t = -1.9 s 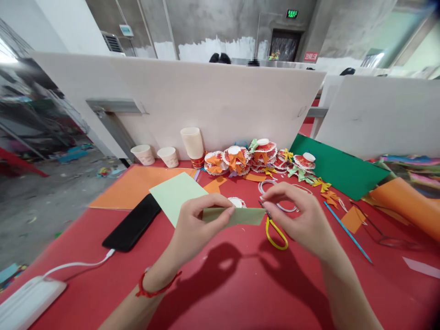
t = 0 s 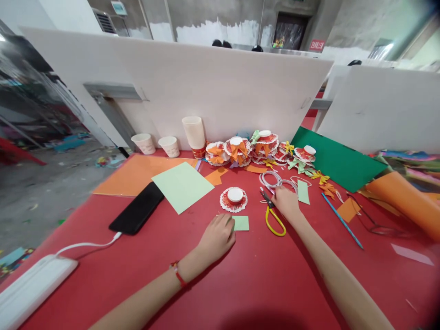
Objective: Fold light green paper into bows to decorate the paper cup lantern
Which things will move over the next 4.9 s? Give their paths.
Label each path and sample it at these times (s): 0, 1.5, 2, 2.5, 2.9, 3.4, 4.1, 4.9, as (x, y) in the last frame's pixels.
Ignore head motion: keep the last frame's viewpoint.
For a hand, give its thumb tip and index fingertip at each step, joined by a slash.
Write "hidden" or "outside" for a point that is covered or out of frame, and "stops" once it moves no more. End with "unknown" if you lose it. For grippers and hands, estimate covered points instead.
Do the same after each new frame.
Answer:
light green folded paper: (235, 223) (219, 231) (219, 231) stops
purple craft knife: (269, 190) (257, 243) (256, 241) (255, 241) (255, 242) (254, 239) (252, 236) (254, 233)
black smartphone: (138, 208) (138, 208) (142, 206) (142, 201) (147, 206) stops
left hand: (231, 229)/(234, 232) (231, 236)/(233, 238) (160, 198)/(139, 190) (159, 198)/(126, 189) (168, 202)/(152, 193) (228, 235)/(235, 240) (230, 232)/(234, 239) (234, 239)/(241, 234)
right hand: (270, 193)/(272, 187) (266, 246)/(257, 243) (265, 246)/(258, 243) (264, 246)/(255, 241) (264, 246)/(257, 242) (262, 241)/(255, 240) (259, 236)/(254, 237) (262, 233)/(255, 233)

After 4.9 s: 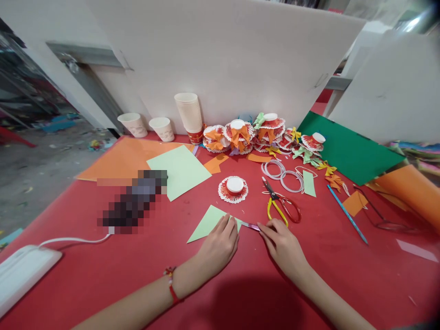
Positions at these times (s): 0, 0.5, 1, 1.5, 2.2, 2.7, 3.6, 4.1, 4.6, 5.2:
purple craft knife: (255, 227) (254, 226) (253, 225) (258, 222) (253, 230) (252, 228) (255, 226) (249, 223) stops
left hand: (233, 233)/(240, 228) (233, 233)/(241, 227) (234, 234)/(243, 225) (233, 233)/(240, 230) (230, 227)/(233, 233) (229, 227)/(232, 233) (233, 242)/(240, 227) (234, 242)/(239, 227) (234, 243)/(238, 227) (238, 249)/(236, 223)
right hand: (264, 229)/(256, 227) (263, 226)/(255, 225) (262, 228)/(253, 224) (267, 224)/(259, 221) (261, 232)/(253, 230) (259, 230)/(252, 229) (262, 228)/(254, 226) (256, 224)/(248, 223) (251, 221)/(244, 220) (252, 223)/(245, 221)

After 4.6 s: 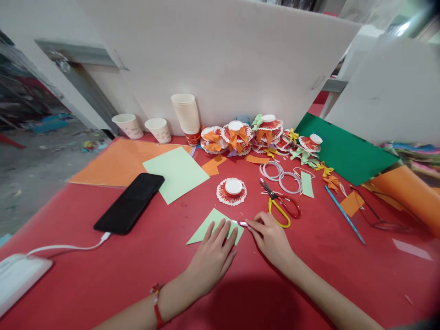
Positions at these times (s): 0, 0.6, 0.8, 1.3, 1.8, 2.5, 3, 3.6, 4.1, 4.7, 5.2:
light green folded paper: (215, 224) (218, 226) (221, 227) (221, 227) (221, 227) (221, 227) (221, 228) (225, 231) (226, 231) (232, 233) (231, 230)
purple craft knife: (244, 224) (245, 224) (248, 226) (249, 226) (250, 227) (246, 223) (245, 223) (245, 226) (246, 224) (260, 229) (249, 233)
left hand: (233, 247)/(237, 230) (237, 253)/(235, 227) (241, 257)/(237, 228) (241, 258)/(236, 228) (239, 257)/(236, 227) (238, 257)/(237, 227) (237, 255)/(237, 226) (237, 260)/(240, 231) (237, 258)/(238, 230) (229, 235)/(233, 232) (226, 232)/(232, 231)
right hand: (250, 224)/(243, 223) (251, 226)/(244, 224) (255, 227)/(248, 226) (257, 228)/(249, 226) (259, 228)/(250, 227) (254, 223)/(245, 221) (253, 223)/(244, 221) (254, 226)/(245, 224) (255, 225)/(247, 223) (269, 232)/(261, 228) (254, 233)/(247, 232)

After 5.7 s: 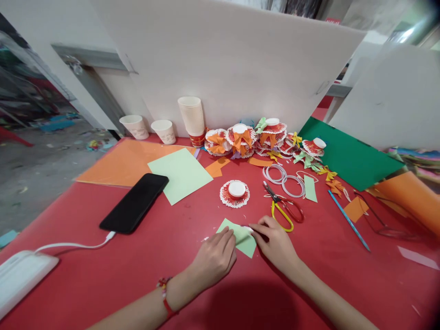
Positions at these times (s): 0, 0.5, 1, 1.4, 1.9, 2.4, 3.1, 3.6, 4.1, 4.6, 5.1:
light green folded paper: (238, 236) (240, 235) (243, 239) (243, 239) (243, 239) (245, 241) (242, 232) (213, 207) (255, 162) (277, 157) (276, 159)
light green paper strip: hidden hidden hidden hidden hidden hidden (249, 253) (253, 217) (277, 222) stops
purple craft knife: (250, 230) (249, 226) (250, 226) (248, 225) (245, 223) (243, 216) (283, 199) (300, 212) stops
left hand: (232, 244)/(238, 239) (231, 244)/(235, 234) (236, 248)/(238, 237) (235, 247)/(239, 237) (236, 247)/(239, 237) (240, 252)/(241, 239) (228, 238)/(231, 249) (207, 202)/(201, 216) (243, 168)/(242, 172) (254, 178)/(247, 187) (240, 173)/(240, 177)
right hand: (256, 230)/(246, 228) (257, 228)/(247, 226) (257, 231)/(248, 229) (257, 229)/(246, 227) (252, 227)/(243, 227) (251, 221)/(244, 218) (282, 200)/(278, 196) (252, 245)/(247, 225) (259, 177)/(260, 182) (290, 162)/(292, 159) (292, 164)/(297, 155)

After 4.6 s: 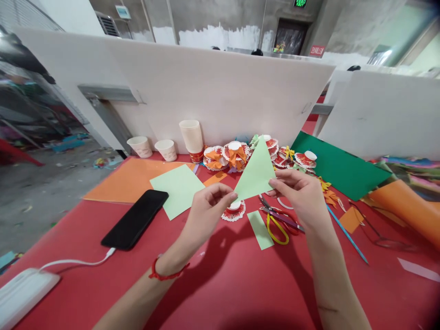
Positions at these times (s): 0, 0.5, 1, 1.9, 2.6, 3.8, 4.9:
light green folded paper: (257, 174) (258, 176) (239, 200) (236, 200) (243, 189) (248, 195) (247, 204)
left hand: (238, 193)/(233, 201) (226, 189)/(227, 193) (247, 188)/(248, 191) (235, 189)/(233, 197) (229, 192)/(230, 184) (236, 200)/(230, 206) (232, 202)/(226, 201)
right hand: (267, 179)/(271, 176) (271, 180)/(275, 172) (248, 192)/(256, 193) (249, 201)/(241, 203) (265, 193)/(254, 192) (258, 196)/(268, 172) (262, 199)/(270, 195)

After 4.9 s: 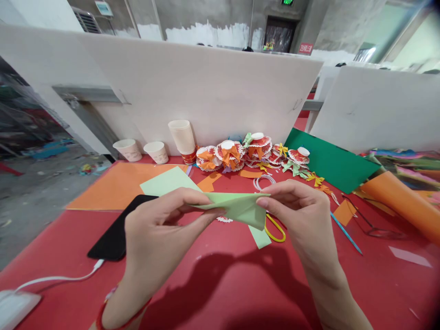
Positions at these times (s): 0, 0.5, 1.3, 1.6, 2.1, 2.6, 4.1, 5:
light green folded paper: (237, 206) (232, 206) (195, 209) (214, 198) (227, 183) (240, 170) (220, 199) hidden
light green paper strip: (260, 236) (260, 236) (260, 236) (260, 236) (260, 236) (260, 236) (260, 236) (267, 217)
left hand: (222, 205)/(214, 205) (204, 179)/(201, 190) (158, 170)/(162, 180) (202, 178)/(205, 188) (218, 187)/(223, 198) (222, 187)/(222, 197) (220, 178)/(223, 186) unknown
right hand: (253, 200)/(261, 195) (252, 199)/(258, 199) (222, 216)/(229, 219) (235, 202)/(242, 203) (247, 196)/(255, 198) (260, 184)/(266, 186) (239, 196)/(247, 201) (270, 222)/(264, 213)

